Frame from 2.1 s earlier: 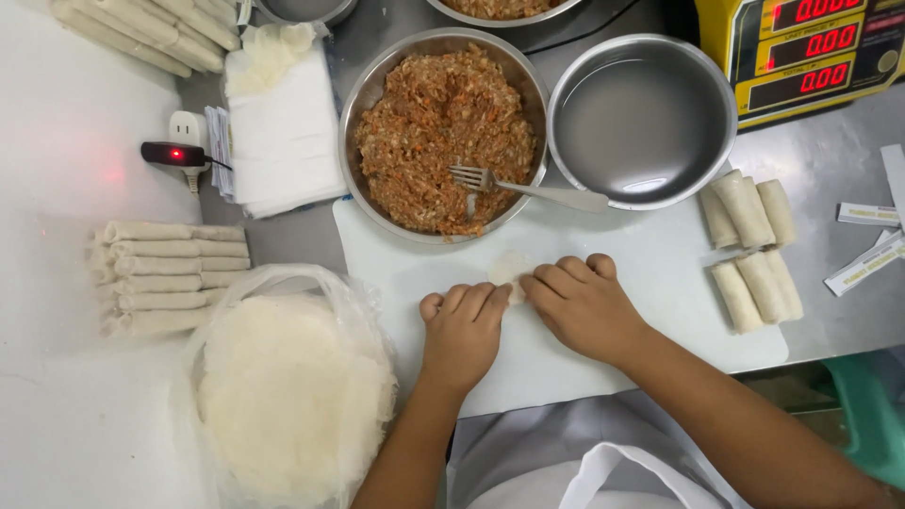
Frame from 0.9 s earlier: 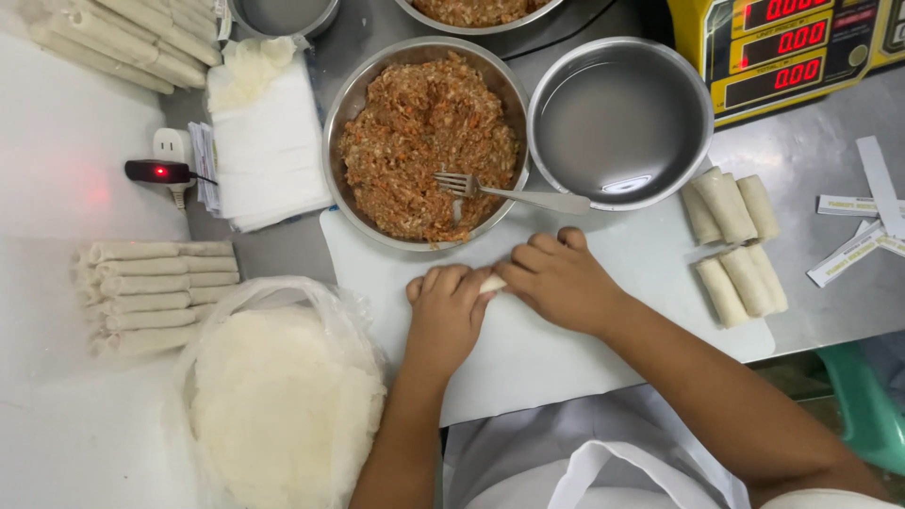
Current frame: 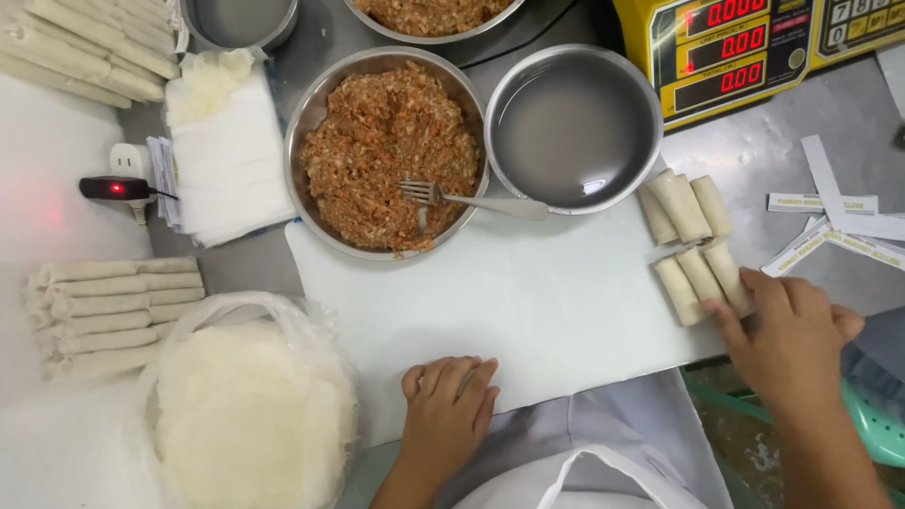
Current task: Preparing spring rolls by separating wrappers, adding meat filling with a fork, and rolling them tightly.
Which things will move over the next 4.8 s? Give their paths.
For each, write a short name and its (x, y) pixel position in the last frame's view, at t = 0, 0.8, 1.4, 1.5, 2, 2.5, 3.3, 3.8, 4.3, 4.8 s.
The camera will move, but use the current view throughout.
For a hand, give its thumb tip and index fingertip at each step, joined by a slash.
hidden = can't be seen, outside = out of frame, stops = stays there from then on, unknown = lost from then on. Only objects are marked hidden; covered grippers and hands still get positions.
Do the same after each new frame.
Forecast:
thin spring roll wrapper: (254, 413) (255, 416) (406, 508) (490, 474) (541, 396) (522, 331) (497, 390) (481, 364) (476, 342) (476, 342)
left hand: (492, 387)/(493, 365) (280, 431)/(270, 434) (357, 502)/(349, 450) (446, 403)/(459, 404) (512, 378)/(513, 373) (435, 353)/(452, 340) (433, 440)/(445, 435) (507, 458)/(501, 468) (522, 404)/(522, 419) (519, 410)/(525, 398)
right hand: (712, 309)/(746, 276) (621, 332)/(609, 320) (539, 400)/(527, 339) (529, 445)/(515, 361) (590, 378)/(559, 386) (615, 325)/(590, 318) (592, 419)/(567, 411) (592, 314)/(560, 320) (593, 218)/(580, 177) (486, 342)/(456, 300)

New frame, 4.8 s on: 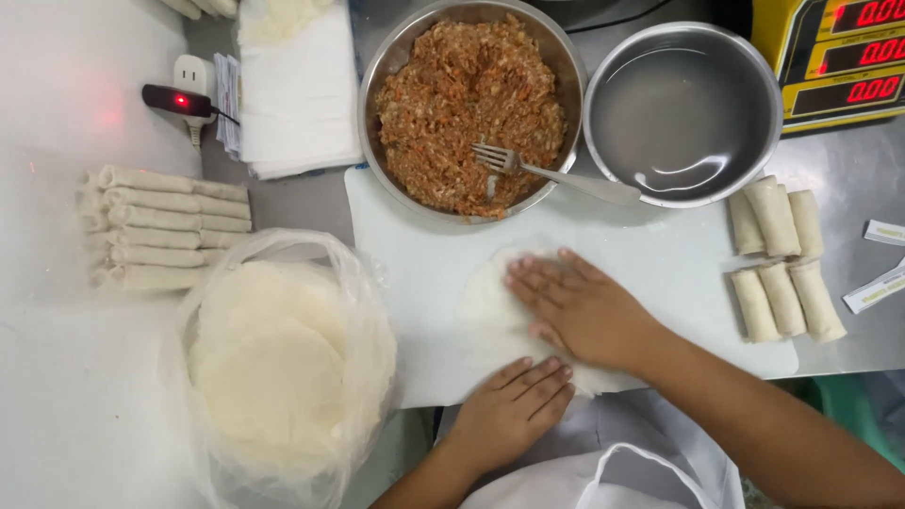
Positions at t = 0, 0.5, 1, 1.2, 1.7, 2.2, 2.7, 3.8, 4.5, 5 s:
thin spring roll wrapper: (530, 322) (530, 322) (530, 322) (530, 322) (530, 322) (530, 322) (530, 322) (530, 322) (544, 335) (545, 324)
metal fork: (553, 175) (553, 175) (552, 167) (552, 93) (537, 141) (612, 379) (618, 379) (609, 358) (562, 182) (562, 182)
dollop of meat filling: hidden hidden hidden hidden hidden (544, 383) (545, 378) (554, 381) (551, 354) hidden
left hand: (561, 399)/(569, 389) (549, 400)/(567, 393) (549, 399)/(551, 400) (549, 398)/(550, 399) (550, 398)/(550, 396) (540, 407)/(539, 414) (541, 406)/(538, 418) (528, 400)/(535, 420) (524, 335)/(523, 323) (547, 385)/(543, 359)
right hand: (533, 326)/(509, 278) (524, 275)/(512, 230) (611, 182)/(596, 171) (610, 129)/(592, 117) (538, 136)/(562, 149) (614, 375)/(653, 385) (627, 376)/(657, 379) (611, 354)/(652, 366) (596, 244)/(549, 227) (559, 380)/(551, 362)

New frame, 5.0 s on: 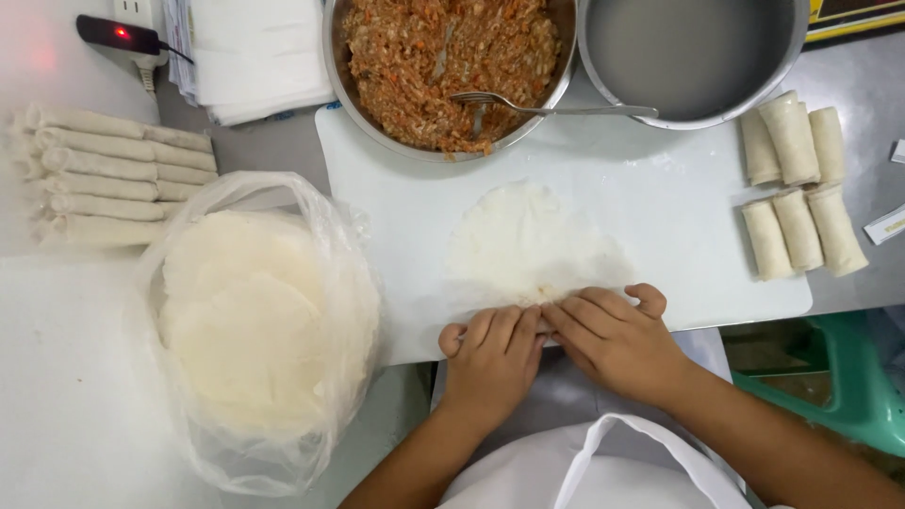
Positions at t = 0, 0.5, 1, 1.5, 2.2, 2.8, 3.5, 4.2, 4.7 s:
left hand: (542, 336)/(537, 310) (530, 319)/(514, 308) (500, 327)/(501, 303) (500, 341)/(499, 302) (505, 318)/(523, 307) (526, 324)/(534, 321) (525, 317)/(528, 328) stops
right hand: (554, 330)/(546, 312) (563, 309)/(562, 266) (619, 306)/(577, 284) (595, 337)/(578, 282) (632, 309)/(611, 304) (581, 322)/(544, 322) (582, 287)/(562, 257) (571, 221)/(565, 239) (702, 130)/(688, 96)

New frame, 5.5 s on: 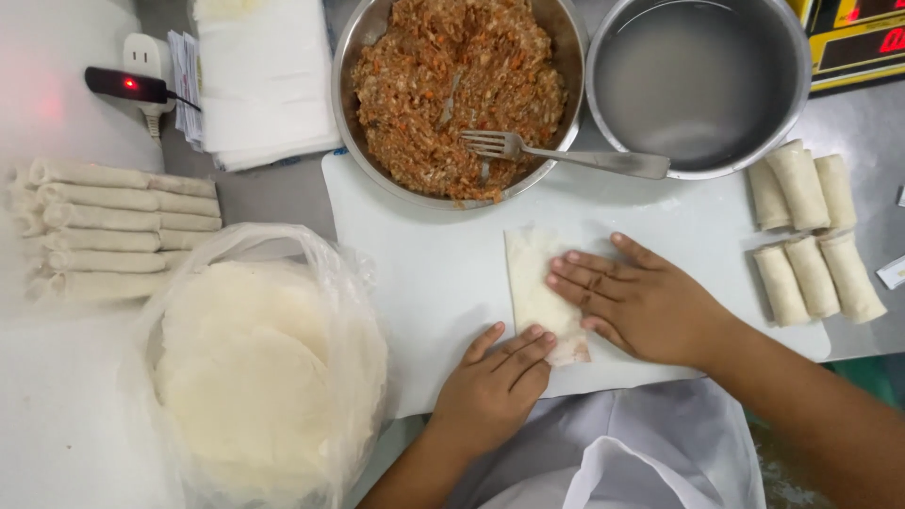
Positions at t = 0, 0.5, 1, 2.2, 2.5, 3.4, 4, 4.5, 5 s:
thin spring roll wrapper: (546, 300) (546, 300) (546, 300) (542, 306) (537, 290) (533, 272) (529, 272) stops
left hand: (537, 363)/(538, 378) (539, 363)/(540, 376) (537, 365)/(537, 378) (538, 366)/(537, 349) (524, 317)/(536, 308) (519, 310)/(532, 293) (517, 290)/(521, 281) (514, 284)/(521, 260) (514, 277)/(514, 253)
right hand: (585, 321)/(551, 278) (585, 272)/(558, 222) (548, 328)/(512, 280) (568, 354)/(553, 337) (554, 317)/(551, 307) (564, 301)/(553, 295) (553, 294)/(553, 286) (550, 279)/(546, 254) (551, 275)/(552, 264)

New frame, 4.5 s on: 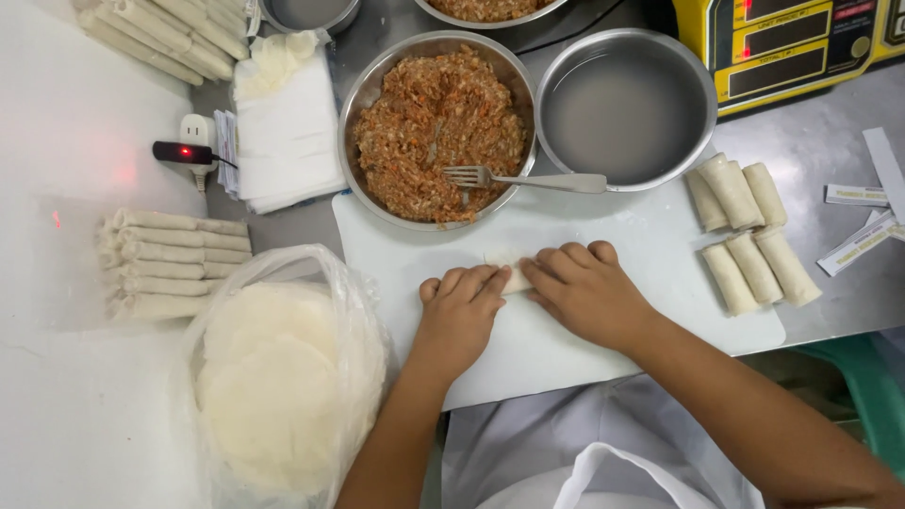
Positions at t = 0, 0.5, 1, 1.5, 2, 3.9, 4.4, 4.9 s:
thin spring roll wrapper: (515, 279) (512, 282) (512, 262) (506, 258) (521, 356) hidden hidden hidden
thin spring roll wrapper: hidden hidden hidden hidden (287, 373) (287, 373) (296, 362) (253, 397)
left hand: (500, 298)/(506, 276) (498, 290)/(499, 270) (496, 265)/(500, 256) (502, 271)/(501, 248) (516, 365)/(518, 348) (336, 412)/(331, 398) (291, 355)/(297, 346) outside/(227, 487)
right hand: (533, 293)/(528, 270) (533, 288)/(534, 279) (530, 262)/(528, 259) (519, 267)/(518, 248) (542, 355)/(530, 338) unknown

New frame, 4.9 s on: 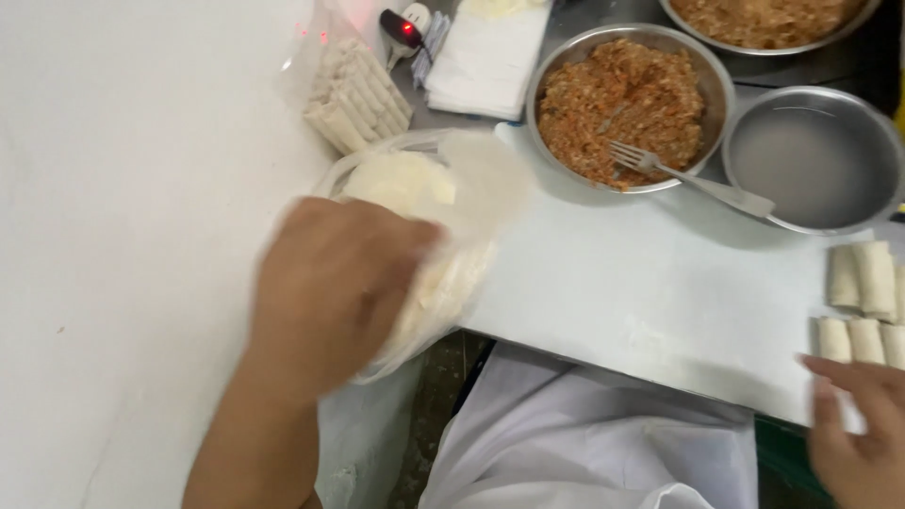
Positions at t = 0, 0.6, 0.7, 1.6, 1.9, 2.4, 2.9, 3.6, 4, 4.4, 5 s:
metal fork: (689, 178) (689, 178) (689, 178) (689, 178) (689, 178) (689, 178) (689, 178) (669, 178) (699, 87) (664, 113) (712, 291)
thin spring roll wrapper: (460, 198) (731, 395) (723, 378) (643, 289) stops
left hand: (404, 246)/(435, 240) (629, 365)/(626, 360) (612, 331)/(605, 336) (620, 369)/(621, 371) (629, 361)/(633, 375) (600, 308)/(587, 253) (602, 308)/(586, 254) (603, 307)/(587, 255) (602, 309)/(590, 253) (604, 307)/(591, 252) (602, 367)/(611, 365)
right hand: (823, 376)/(812, 356) (903, 430)/(889, 406) (881, 435)/(866, 415) (777, 227)/(787, 196) (755, 209)/(766, 184) (591, 278)/(591, 238) (633, 251)/(640, 219) (689, 215)/(680, 199) (711, 129)/(707, 110) (683, 130)/(659, 120) (704, 294)/(718, 319)

